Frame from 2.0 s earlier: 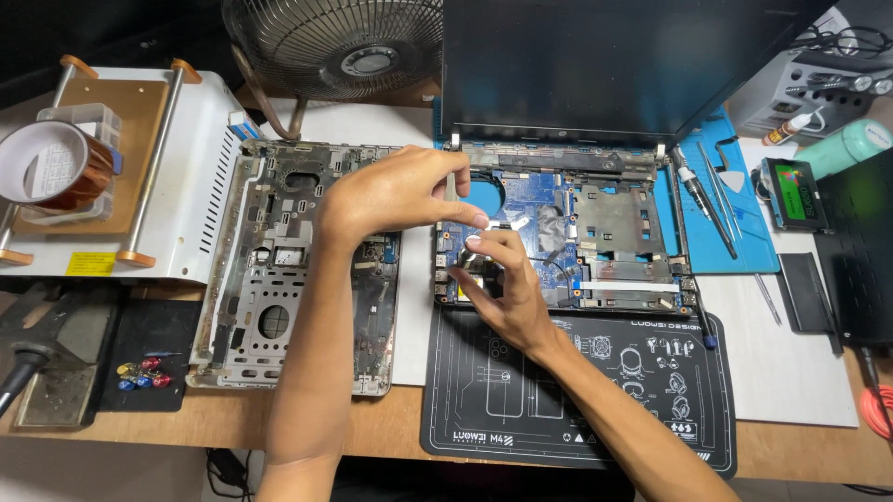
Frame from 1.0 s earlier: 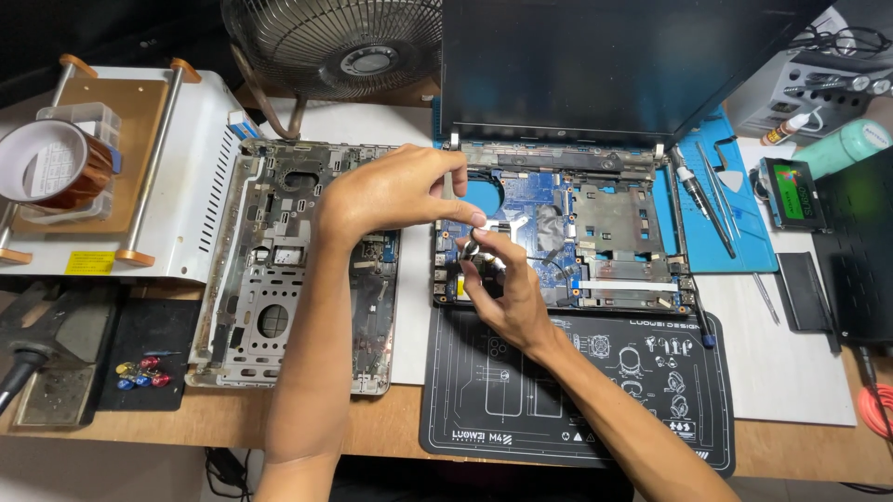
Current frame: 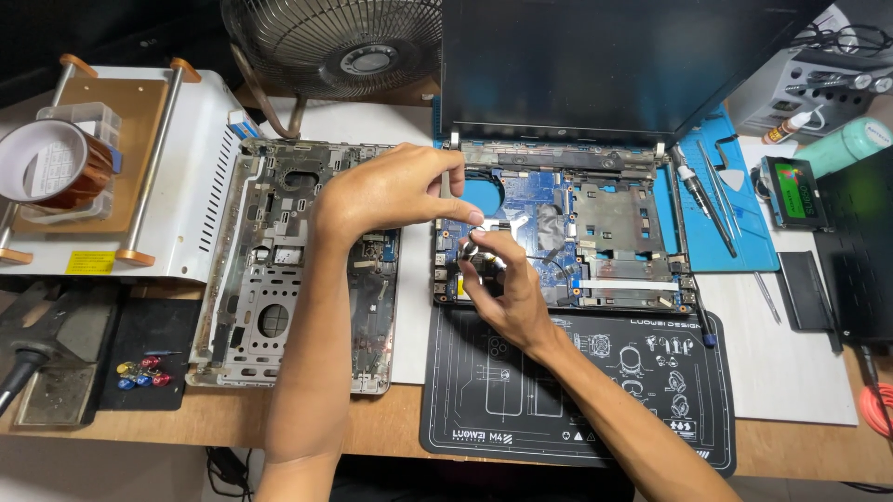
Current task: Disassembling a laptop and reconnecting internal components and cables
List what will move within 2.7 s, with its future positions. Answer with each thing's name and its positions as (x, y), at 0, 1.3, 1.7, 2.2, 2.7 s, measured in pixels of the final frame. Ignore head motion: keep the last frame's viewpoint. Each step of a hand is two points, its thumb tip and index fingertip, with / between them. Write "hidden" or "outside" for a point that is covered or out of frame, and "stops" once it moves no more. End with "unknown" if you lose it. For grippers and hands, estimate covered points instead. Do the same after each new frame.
left hand: (481, 218)/(456, 198) (463, 207)/(447, 200) (458, 206)/(446, 202) (455, 204)/(446, 202) (448, 195)/(439, 199)

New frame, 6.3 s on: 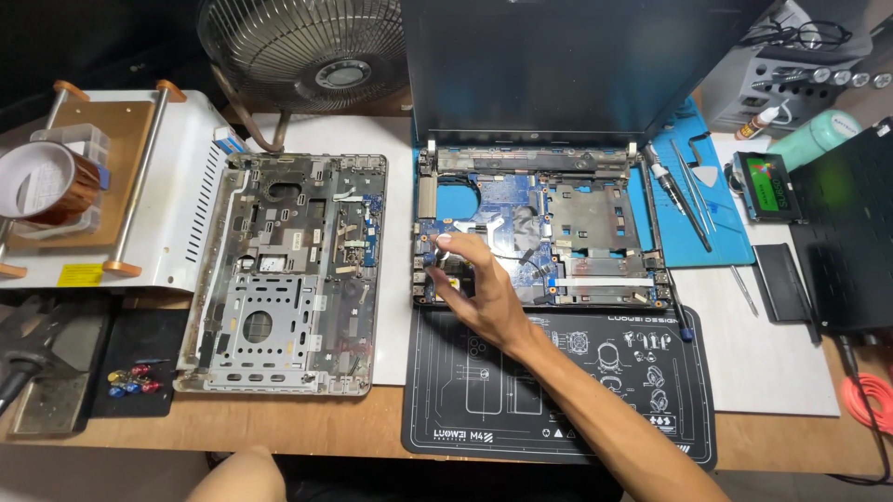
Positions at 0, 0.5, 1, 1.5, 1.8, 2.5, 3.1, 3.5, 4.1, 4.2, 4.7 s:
black precision screwdriver: (441, 255) (445, 245) (447, 246) (445, 252) (452, 252) (450, 254) (446, 255) (447, 256) (493, 234) (520, 231) (666, 237)
left hand: (145, 358)/(181, 341) (405, 250)/(416, 245) (430, 282)/(434, 262) (437, 281)/(434, 269) (434, 280)/(435, 275) (434, 279)/(436, 274) (434, 279)/(434, 272) (432, 280)/(432, 273) (464, 277)/(464, 256) (489, 279)/(490, 260) (557, 283)/(556, 273)
right hand: (438, 273)/(442, 241) (441, 259)/(451, 221) (443, 263)/(453, 226) (445, 265)/(452, 232) (446, 265)/(466, 230) (442, 265)/(462, 228) (441, 268)/(459, 235) (439, 271)/(459, 237) (484, 248)/(519, 211) (513, 241)/(554, 206) (652, 244)/(717, 222)

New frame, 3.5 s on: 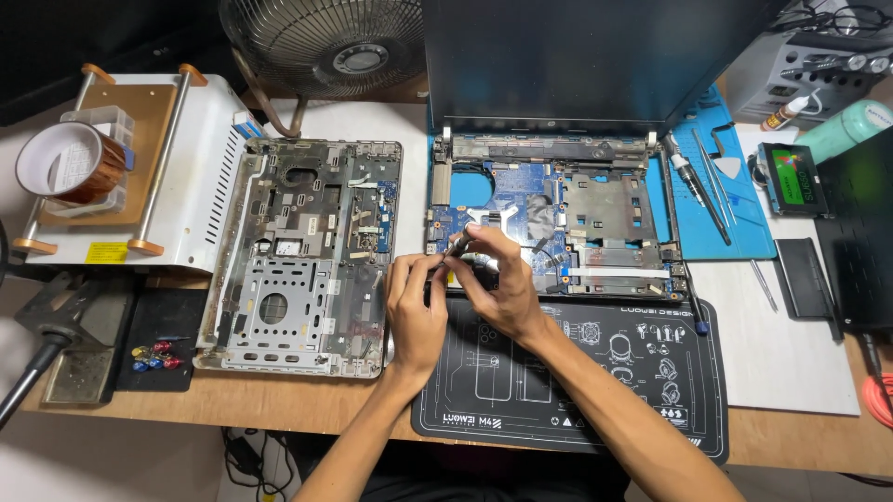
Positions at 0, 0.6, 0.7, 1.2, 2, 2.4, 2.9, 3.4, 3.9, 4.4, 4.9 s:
black precision screwdriver: (459, 245) (506, 223) (533, 221) (682, 230) (769, 227) (768, 254) (732, 255) (724, 259) (712, 261) (723, 258) (726, 259)
left hand: (443, 269)/(444, 262) (476, 267)/(476, 246) (501, 269)/(502, 250) (569, 275)/(568, 265) (587, 292)/(573, 263) (598, 306)/(597, 265) (600, 312)/(606, 286) stops
right hand: (451, 260)/(471, 226) (497, 238)/(533, 201) (526, 232)/(569, 197) (668, 238)/(736, 216) (748, 232)/(827, 219) (750, 257)/(818, 248) (715, 259)/(772, 242) (698, 256)/(756, 242) (694, 262)/(739, 249) (706, 260)/(754, 245) (717, 261)/(762, 244)

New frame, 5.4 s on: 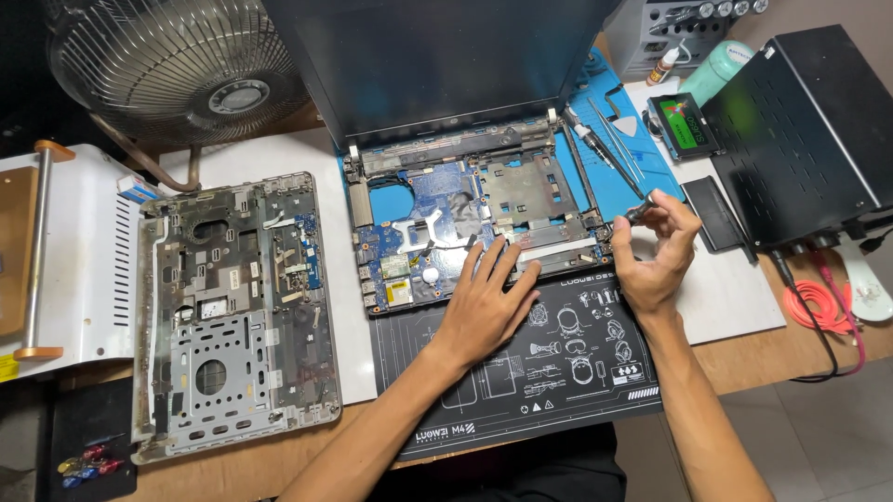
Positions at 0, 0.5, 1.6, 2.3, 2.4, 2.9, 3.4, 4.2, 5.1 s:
left hand: (537, 293)/(539, 268) (537, 293)/(538, 268) (537, 293)/(539, 269) (537, 293)/(539, 268) (537, 294)/(539, 269) (538, 294)/(539, 269) (547, 285)/(549, 264) (583, 259)/(590, 244) (591, 254)/(588, 243)
right hand: (623, 218)/(662, 193) (624, 218)/(662, 191) (627, 217)/(665, 191) (627, 219)/(662, 194) (624, 219)/(663, 193) (627, 219)/(663, 192) (626, 220)/(659, 192) (623, 220)/(656, 194) (634, 229)/(691, 206)

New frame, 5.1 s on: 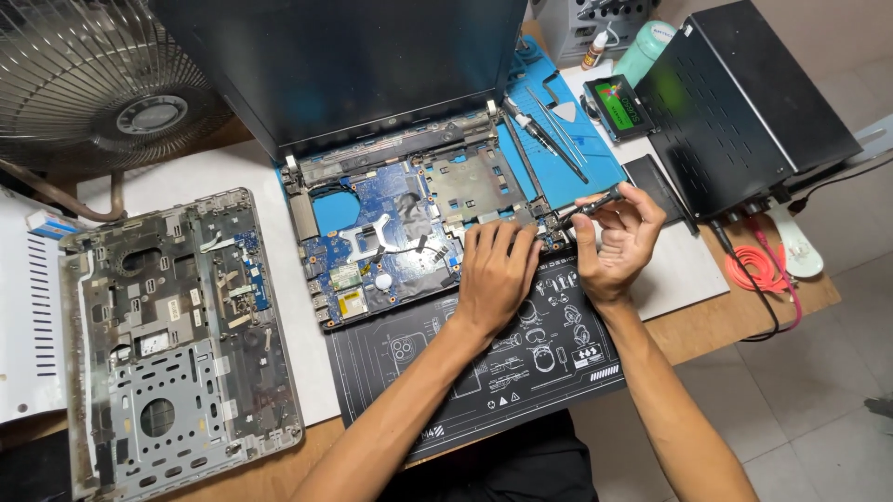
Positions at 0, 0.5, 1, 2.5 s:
black precision screwdriver: (589, 206) (580, 208) (580, 197) (562, 222)
right hand: (576, 213)/(627, 186) (566, 214)/(613, 188) (568, 203)/(581, 169) (542, 215)/(566, 229)

